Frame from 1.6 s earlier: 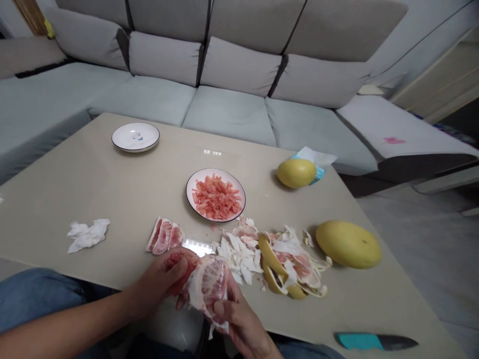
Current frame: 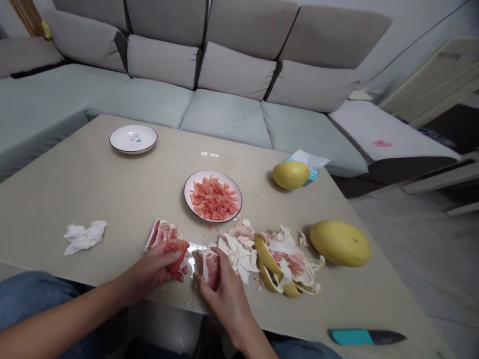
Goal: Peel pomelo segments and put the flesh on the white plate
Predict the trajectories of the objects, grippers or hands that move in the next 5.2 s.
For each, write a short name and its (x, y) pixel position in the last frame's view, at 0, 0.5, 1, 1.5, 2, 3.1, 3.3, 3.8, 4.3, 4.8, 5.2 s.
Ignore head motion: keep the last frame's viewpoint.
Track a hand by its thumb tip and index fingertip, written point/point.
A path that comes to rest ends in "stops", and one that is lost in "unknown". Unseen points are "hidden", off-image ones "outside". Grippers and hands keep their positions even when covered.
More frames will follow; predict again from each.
partly peeled pomelo chunk: (208, 269) (207, 258) stops
piece of red pomelo flesh: (176, 257) (184, 270) (181, 264) (179, 265) (180, 265) (178, 265) (178, 266) (177, 265) (174, 264) (188, 210) (204, 190)
left hand: (186, 249)/(189, 248) (193, 282)/(192, 266) (190, 275)/(192, 265) (189, 279)/(190, 268) (191, 280)/(191, 271) (191, 262)/(190, 266) (196, 273)/(195, 268) (191, 273)/(193, 268) (195, 272)/(193, 271) (206, 216)/(200, 221) (221, 192)/(215, 195)
right hand: (204, 276)/(211, 249) (209, 277)/(207, 257) (192, 277)/(191, 268) (184, 283)/(189, 273) (193, 274)/(194, 270) (202, 260)/(196, 256) (201, 260)/(193, 258) (192, 274)/(191, 268) (200, 270)/(199, 269) (223, 221)/(221, 221) (231, 208)/(225, 202)

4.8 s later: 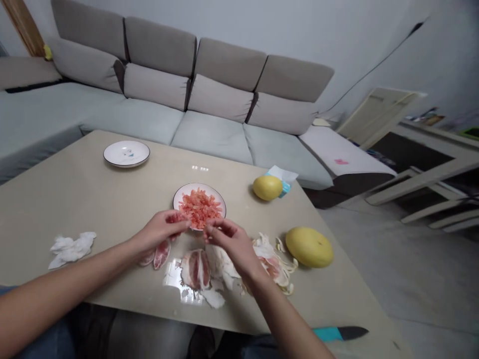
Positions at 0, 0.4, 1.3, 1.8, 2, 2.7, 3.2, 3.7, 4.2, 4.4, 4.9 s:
piece of red pomelo flesh: (177, 218) (192, 201) (189, 211) (199, 212) (199, 211) (200, 210) (198, 209) (196, 212) stops
left hand: (192, 223)/(187, 228) (206, 202)/(201, 206) (191, 199)/(195, 199) (206, 210)/(208, 204) (208, 218)/(211, 212) (209, 218)/(212, 211) (209, 214)/(209, 212) (205, 214)/(206, 213) (201, 215)/(202, 214) (202, 216)/(203, 214) (204, 219)/(204, 216)
right hand: (207, 227)/(205, 228) (215, 217)/(211, 212) (199, 222)/(194, 217) (211, 216)/(207, 210) (213, 210)/(209, 207) (213, 211)/(213, 209) (209, 213)/(209, 211) (210, 213)/(207, 210) (210, 212)/(208, 211) (210, 213)/(209, 205) (206, 216)/(204, 221)

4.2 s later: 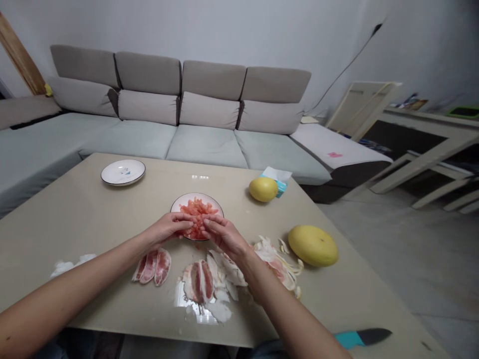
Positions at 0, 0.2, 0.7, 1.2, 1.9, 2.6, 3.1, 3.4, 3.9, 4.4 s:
piece of red pomelo flesh: (188, 223) (189, 223) (188, 223) (190, 225) (194, 215) (181, 228) (162, 264) (161, 269) (167, 264) (168, 273)
left hand: (195, 225)/(197, 223) (197, 225)/(198, 223) (199, 228)/(199, 225) (201, 229)/(202, 228) (201, 214)/(197, 220) (187, 222)/(190, 216) (165, 258)/(166, 255) (162, 270)/(167, 265) (164, 265)/(169, 256) (173, 281)/(174, 269)
right hand: (204, 221)/(202, 219) (204, 222)/(204, 213) (200, 225)/(199, 230) (201, 225)/(201, 230) (204, 218)/(204, 220) (225, 233)/(222, 236) (215, 245)/(205, 241) (185, 270)/(177, 261) (168, 279)/(169, 281) (175, 280)/(176, 291)

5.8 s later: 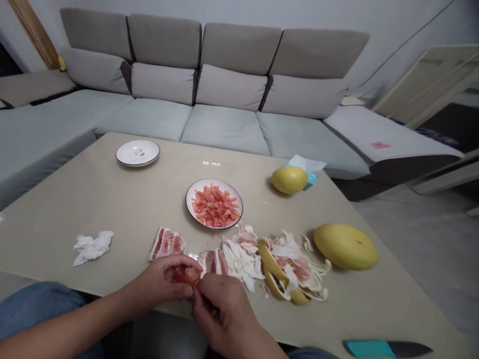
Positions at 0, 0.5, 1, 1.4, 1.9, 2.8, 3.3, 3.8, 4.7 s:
piece of red pomelo flesh: (186, 276) (184, 264) (186, 260) (191, 268) (191, 278) (191, 280) (193, 283) (194, 289) (187, 273)
left hand: (194, 294)/(200, 270) (186, 255)/(192, 250) (190, 265)/(196, 245) (192, 275)/(190, 261) (198, 284)/(201, 277) (195, 285)/(202, 280) (197, 289)/(202, 284) (198, 282)/(200, 278) (196, 282)/(194, 267)
right hand: (196, 292)/(204, 315) (189, 306)/(188, 323) (258, 273)/(253, 281) (245, 260)/(240, 259) (205, 278)/(199, 281) (212, 282)/(203, 278) (214, 284)/(205, 289) (218, 267)/(217, 274) (247, 251)/(241, 247)

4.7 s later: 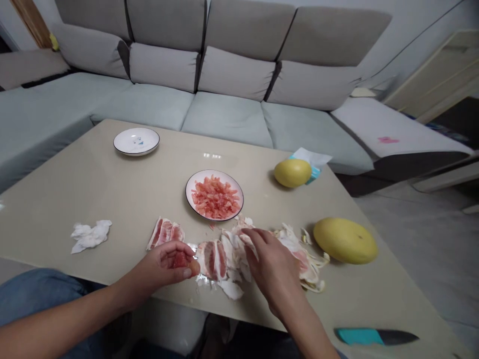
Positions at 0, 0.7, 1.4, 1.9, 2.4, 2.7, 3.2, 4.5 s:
piece of red pomelo flesh: (185, 263) (185, 268) (180, 269) (178, 266) (177, 265) (177, 265) (176, 261) (174, 265)
left hand: (194, 272)/(193, 257) (196, 279)/(194, 266) (189, 280)/(192, 267) (190, 274)/(191, 263) (190, 272)/(191, 261) (191, 271)/(191, 263) (194, 267)/(190, 260) (195, 270)/(192, 268)
right hand: (247, 243)/(240, 239) (197, 278)/(192, 272) (194, 280)/(192, 270) (191, 275)/(192, 261) (192, 271)/(192, 264) (190, 270)/(189, 265) (199, 263)/(191, 258) (190, 272)/(193, 269)

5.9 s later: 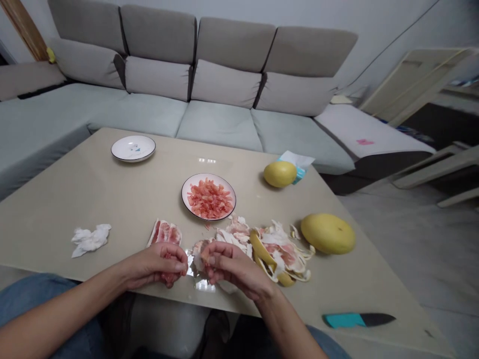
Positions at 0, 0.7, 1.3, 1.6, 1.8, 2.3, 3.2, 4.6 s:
piece of red pomelo flesh: (176, 268) (197, 180) (189, 195) (176, 220) (180, 235) (180, 240) (176, 243) (177, 238)
left hand: (187, 269)/(185, 267) (202, 178)/(202, 175) (191, 194)/(193, 189) (180, 223)/(183, 209) (177, 229)/(179, 220) (183, 239)/(183, 229) (184, 249)/(185, 242) (182, 240)/(182, 231)
right hand: (206, 260)/(205, 260) (206, 178)/(207, 175) (207, 199)/(203, 196) (189, 236)/(189, 221) (191, 238)/(190, 224) (192, 242)/(192, 244) (185, 245)/(190, 246) (202, 229)/(201, 237)

